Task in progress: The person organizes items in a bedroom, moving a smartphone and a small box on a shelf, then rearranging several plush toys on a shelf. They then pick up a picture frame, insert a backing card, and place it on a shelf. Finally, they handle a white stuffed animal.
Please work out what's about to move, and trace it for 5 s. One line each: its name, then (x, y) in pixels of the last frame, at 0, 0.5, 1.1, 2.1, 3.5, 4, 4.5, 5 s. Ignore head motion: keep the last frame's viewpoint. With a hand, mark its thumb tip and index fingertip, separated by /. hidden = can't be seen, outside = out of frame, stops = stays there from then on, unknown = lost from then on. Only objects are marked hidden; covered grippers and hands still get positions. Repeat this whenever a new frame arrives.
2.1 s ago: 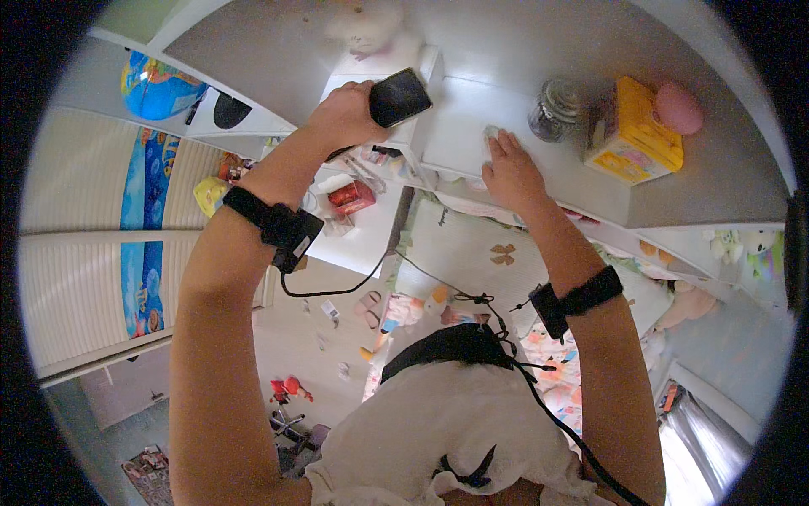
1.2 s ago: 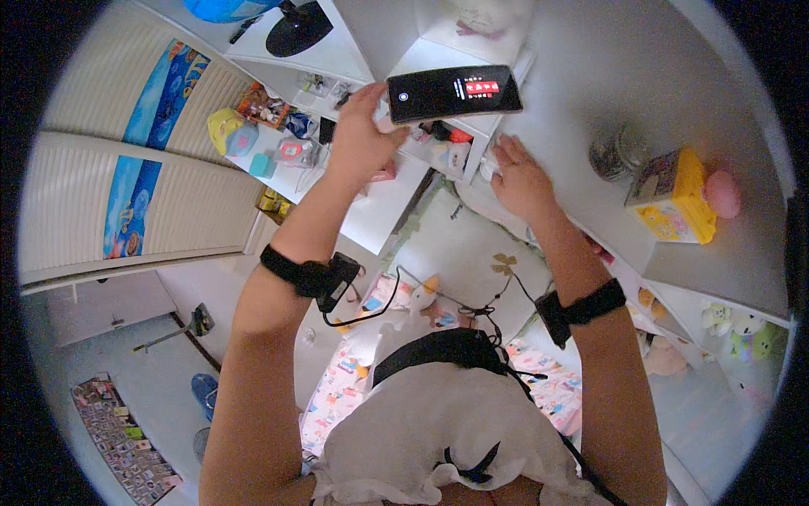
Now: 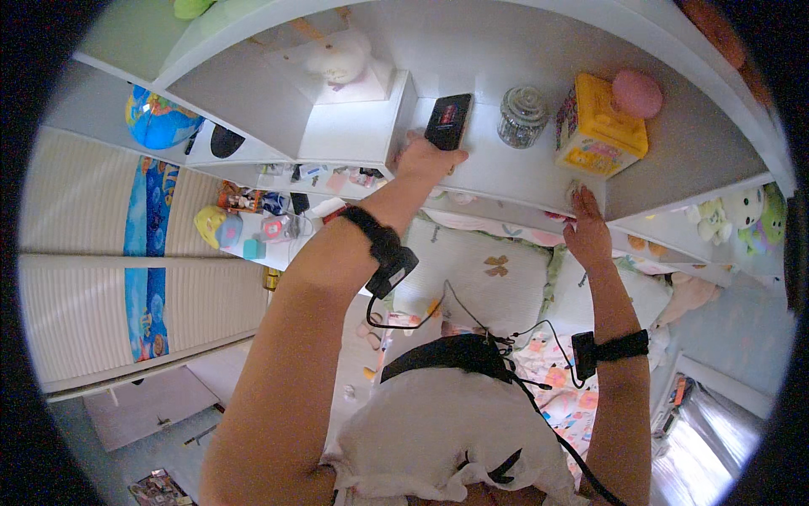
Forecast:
white cleaning wipe: (574, 190) (564, 192) (357, 143) (251, 171) (333, 238) (326, 258) (301, 238) (297, 266)
left hand: (462, 157)/(416, 142) (466, 189)/(428, 160) (323, 328)/(321, 320) (253, 175)/(247, 167) (331, 242)/(331, 236) (322, 258)/(324, 249) (297, 239)/(299, 230) (290, 269)/(291, 265)
right hand: (575, 226)/(578, 193) (563, 222)/(563, 195) (368, 155)/(364, 138) (329, 145)/(331, 130) (347, 141)/(342, 123) (351, 139)/(348, 122) (350, 144)/(347, 123) (344, 140)/(345, 122)

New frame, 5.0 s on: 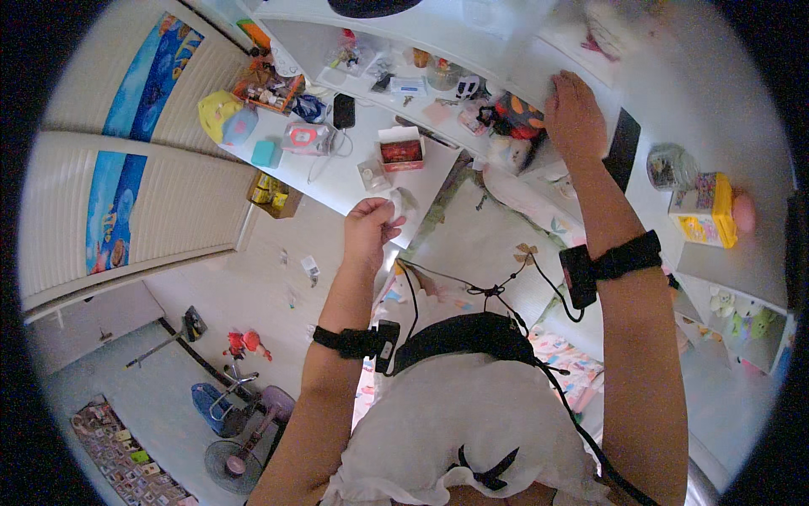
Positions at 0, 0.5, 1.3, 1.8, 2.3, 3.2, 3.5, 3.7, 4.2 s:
white cleaning wipe: (398, 205) (545, 286) (593, 369) (586, 390) (574, 393) (536, 444) (552, 439) (551, 449) (538, 472)
left hand: (388, 207)/(386, 200) (536, 284)/(537, 266) (502, 321)/(491, 301) (514, 295)/(504, 276) (434, 280)/(427, 261) (554, 283)/(553, 266) (602, 336)/(601, 319) (630, 370)/(632, 354) (644, 391)/(646, 380)
right hand: (552, 95)/(557, 77) (550, 300)/(551, 281) (594, 368)/(596, 369) (591, 387)/(591, 388) (577, 391)/(581, 391) (538, 446)/(541, 444) (551, 440)/(552, 440) (551, 451)/(551, 450) (536, 471)/(538, 471)

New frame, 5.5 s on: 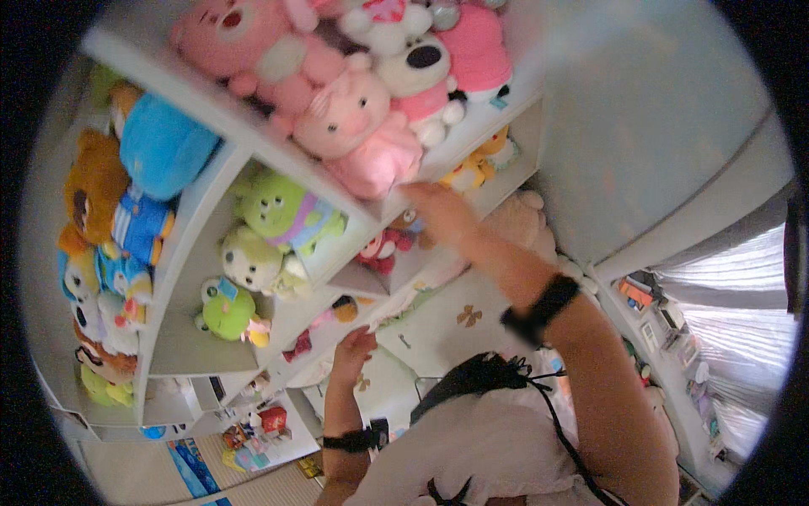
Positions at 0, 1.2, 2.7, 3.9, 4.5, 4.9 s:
white cleaning wipe: (402, 194) (460, 150) hidden (401, 198) (460, 143) (348, 227)
left hand: (370, 341)/(367, 327) (365, 389)/(359, 381) (328, 450)/(323, 443) (328, 430)/(324, 421) (336, 427)/(332, 419) (337, 435)/(330, 426)
right hand: (424, 212)/(406, 190) (468, 165)/(460, 155) (401, 211)/(403, 201) (419, 205)/(406, 197) (464, 159)/(459, 150) (361, 252)/(349, 242)

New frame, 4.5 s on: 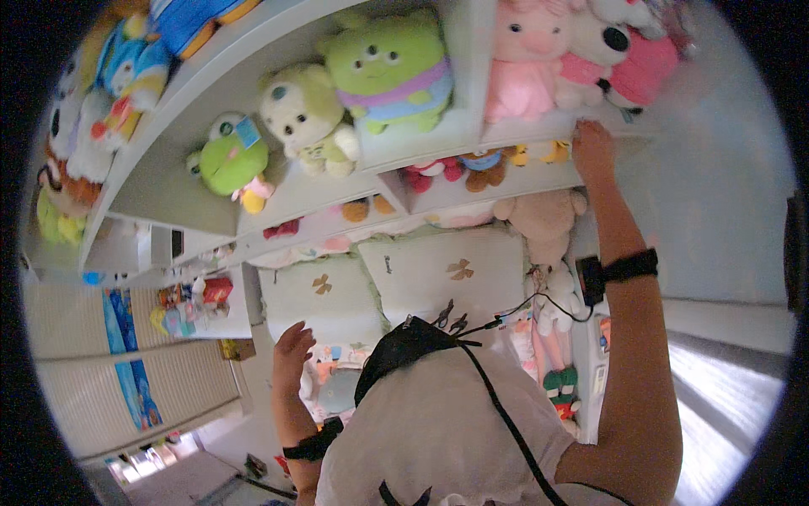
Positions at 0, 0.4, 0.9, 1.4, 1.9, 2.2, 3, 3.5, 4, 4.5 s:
white cleaning wipe: (584, 121) (444, 125) (331, 193) (282, 198) (355, 182) (353, 184) hidden hidden hidden hidden
green frog plush toy: (234, 162) (234, 162) (234, 162) (234, 162) (234, 162) (245, 154) (212, 183) (212, 183) (212, 183) (240, 203)
left hand: (307, 336)/(302, 322) (305, 346)/(298, 332) (294, 360)/(289, 349) (294, 381)/(293, 372) (237, 215)/(228, 203) (242, 158)/(228, 161) (246, 246)/(248, 229) (206, 346)/(211, 342) (213, 309)/(215, 298) (263, 218)/(265, 189)
right hand: (579, 137)/(578, 126) (442, 158)/(434, 141) (346, 200)/(334, 190) (293, 226)/(287, 206) (364, 203)/(357, 185) (363, 209)/(352, 191) (279, 235)/(267, 215) (276, 193)/(269, 178) (267, 216)/(261, 214) (276, 231)/(264, 224)

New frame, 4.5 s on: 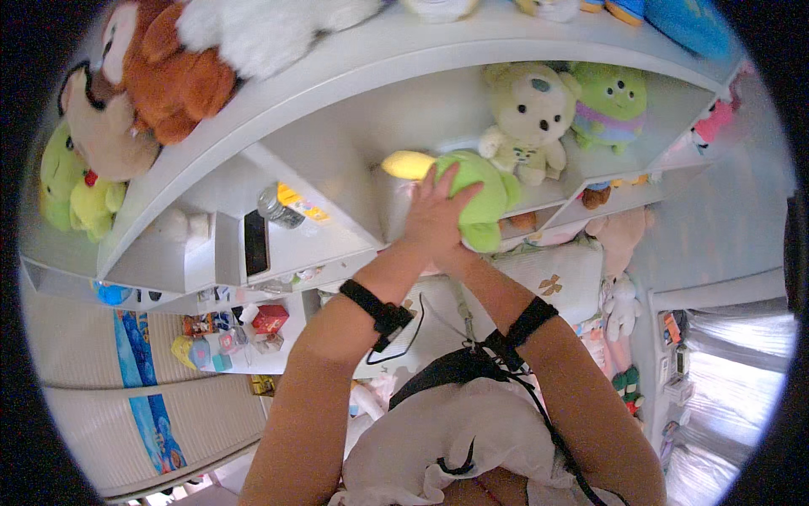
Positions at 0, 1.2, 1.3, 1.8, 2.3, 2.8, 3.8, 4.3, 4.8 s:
white cleaning wipe: hidden (487, 206) (459, 213) (491, 227) (590, 271) (592, 267) (561, 232) (465, 210) (387, 291)
green frog plush toy: (465, 194) (432, 152) (432, 152) (432, 152) (440, 150) (446, 147) (446, 139) stops
left hand: (459, 219)/(476, 184) (377, 305)/(372, 294) (361, 327)/(358, 317) (384, 300)/(377, 284) (423, 159)/(394, 156) (412, 166)/(407, 159) (390, 179)/(382, 170) (316, 386)/(310, 378) (301, 396)/(300, 389)
right hand: (436, 241)/(418, 232) (495, 228)/(489, 211) (468, 233)/(459, 218) (497, 225)/(494, 215) (591, 267)/(587, 258) (596, 267)/(588, 256) (573, 238)/(567, 224) (469, 226)/(465, 211) (390, 290)/(382, 279)

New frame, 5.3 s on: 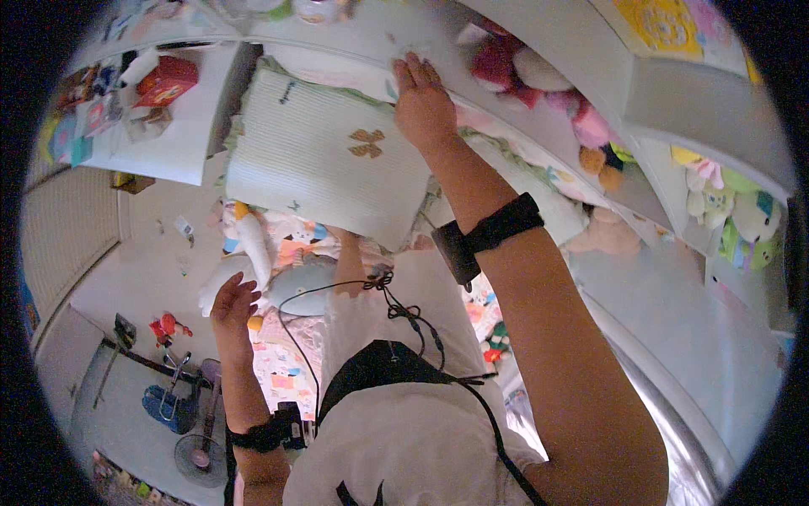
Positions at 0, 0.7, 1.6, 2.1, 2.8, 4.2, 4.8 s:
white cleaning wipe: (410, 53) (567, 157) (553, 228) (546, 331) (593, 270) (641, 235) (594, 134)
left hand: (247, 292)/(240, 275) (364, 300)/(352, 282) (499, 310)/(497, 286) (575, 322)/(582, 298) (455, 402)/(438, 371) (497, 240)/(483, 191) (332, 292)/(313, 241)
right hand: (409, 94)/(403, 64) (563, 181)/(569, 157) (554, 236)/(553, 226) (552, 325)/(544, 328) (593, 272)/(594, 260) (641, 242)/(642, 224) (600, 156)/(601, 131)

